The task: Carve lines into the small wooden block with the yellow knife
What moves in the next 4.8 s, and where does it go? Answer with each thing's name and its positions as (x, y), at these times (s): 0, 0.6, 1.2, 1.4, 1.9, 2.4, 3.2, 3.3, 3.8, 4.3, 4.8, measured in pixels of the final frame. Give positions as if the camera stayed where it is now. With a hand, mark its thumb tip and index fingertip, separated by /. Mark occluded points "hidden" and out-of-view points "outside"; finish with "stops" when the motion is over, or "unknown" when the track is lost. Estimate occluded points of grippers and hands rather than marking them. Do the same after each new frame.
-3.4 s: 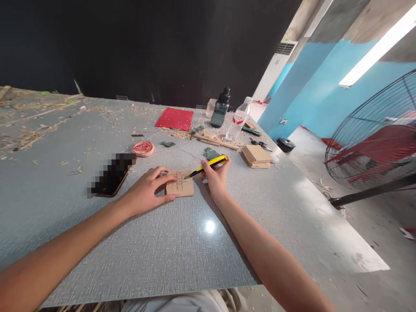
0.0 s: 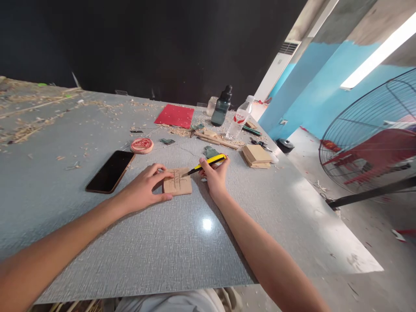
left hand: (171, 194)/(173, 178) (172, 194)/(173, 174) (172, 195)/(172, 173) (172, 195)/(173, 172) (171, 196)/(171, 170) (171, 195)/(169, 163) stops
right hand: (202, 158)/(218, 157) (205, 157)/(220, 158) (202, 158)/(222, 155) (206, 157)/(221, 158) (209, 156)/(223, 157) (210, 156)/(226, 155) (211, 156)/(227, 157) (211, 157)/(227, 157) (212, 160)/(228, 157) (212, 160)/(227, 158) (208, 160)/(225, 156)

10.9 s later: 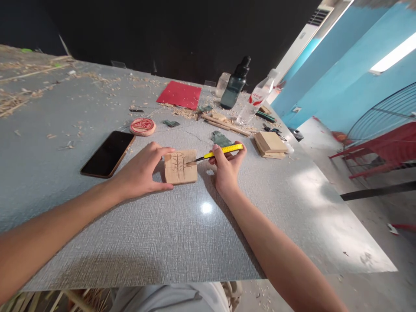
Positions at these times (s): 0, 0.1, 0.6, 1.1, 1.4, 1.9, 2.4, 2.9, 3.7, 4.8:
yellow utility knife: (218, 153) (218, 153) (217, 153) (222, 152) (217, 151) (215, 152) (218, 155) (220, 157) (222, 154) (227, 150)
left hand: (172, 185)/(175, 152) (172, 185)/(176, 152) (172, 185)/(175, 152) (172, 184)/(174, 152) (172, 184)/(174, 152) (172, 186)/(175, 154) (170, 184)/(177, 162) (169, 184)/(177, 165) stops
right hand: (217, 144)/(234, 144) (216, 144)/(233, 144) (219, 144)/(233, 146) (219, 143)/(238, 142) (215, 144)/(231, 141) (216, 144)/(230, 139) (223, 143)/(233, 143) (222, 145)/(236, 141) (222, 143)/(237, 150) (253, 135)/(234, 145)

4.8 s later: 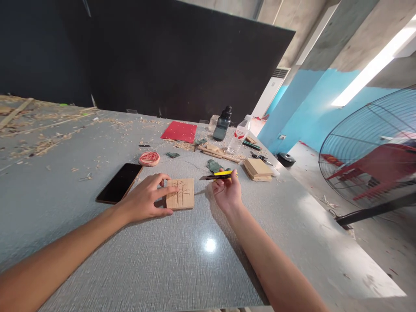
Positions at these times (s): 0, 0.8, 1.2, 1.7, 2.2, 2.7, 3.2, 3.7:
left hand: (171, 208)/(177, 190) (171, 208)/(178, 190) (170, 208)/(178, 191) (171, 209)/(177, 190) (171, 209)/(177, 185) (171, 210)/(176, 182) stops
right hand: (236, 162)/(223, 170) (228, 164)/(225, 175) (214, 170)/(219, 175) (209, 173)/(215, 174) (209, 173)/(214, 175) (206, 173)/(211, 175) stops

